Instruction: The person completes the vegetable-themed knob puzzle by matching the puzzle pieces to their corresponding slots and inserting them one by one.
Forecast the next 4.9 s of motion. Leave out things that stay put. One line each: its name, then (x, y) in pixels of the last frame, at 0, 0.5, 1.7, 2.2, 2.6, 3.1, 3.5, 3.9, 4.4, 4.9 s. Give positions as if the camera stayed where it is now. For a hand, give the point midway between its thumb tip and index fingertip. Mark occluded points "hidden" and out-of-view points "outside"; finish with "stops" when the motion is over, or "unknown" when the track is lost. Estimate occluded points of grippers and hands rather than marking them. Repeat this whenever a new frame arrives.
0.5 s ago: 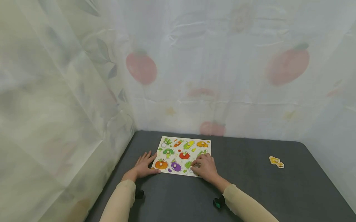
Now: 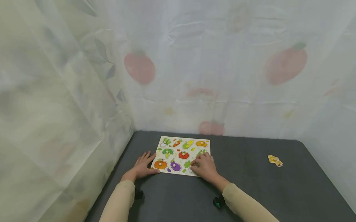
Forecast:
yellow mushroom-shaped puzzle piece: (275, 161) (275, 161) (275, 160) (274, 160) (274, 160) (274, 160) (265, 158) (242, 157) (218, 161) (205, 167)
right hand: (187, 168) (209, 154) (274, 160) (274, 160) (274, 160) (274, 160) (264, 158) (240, 156) (215, 161) (202, 166)

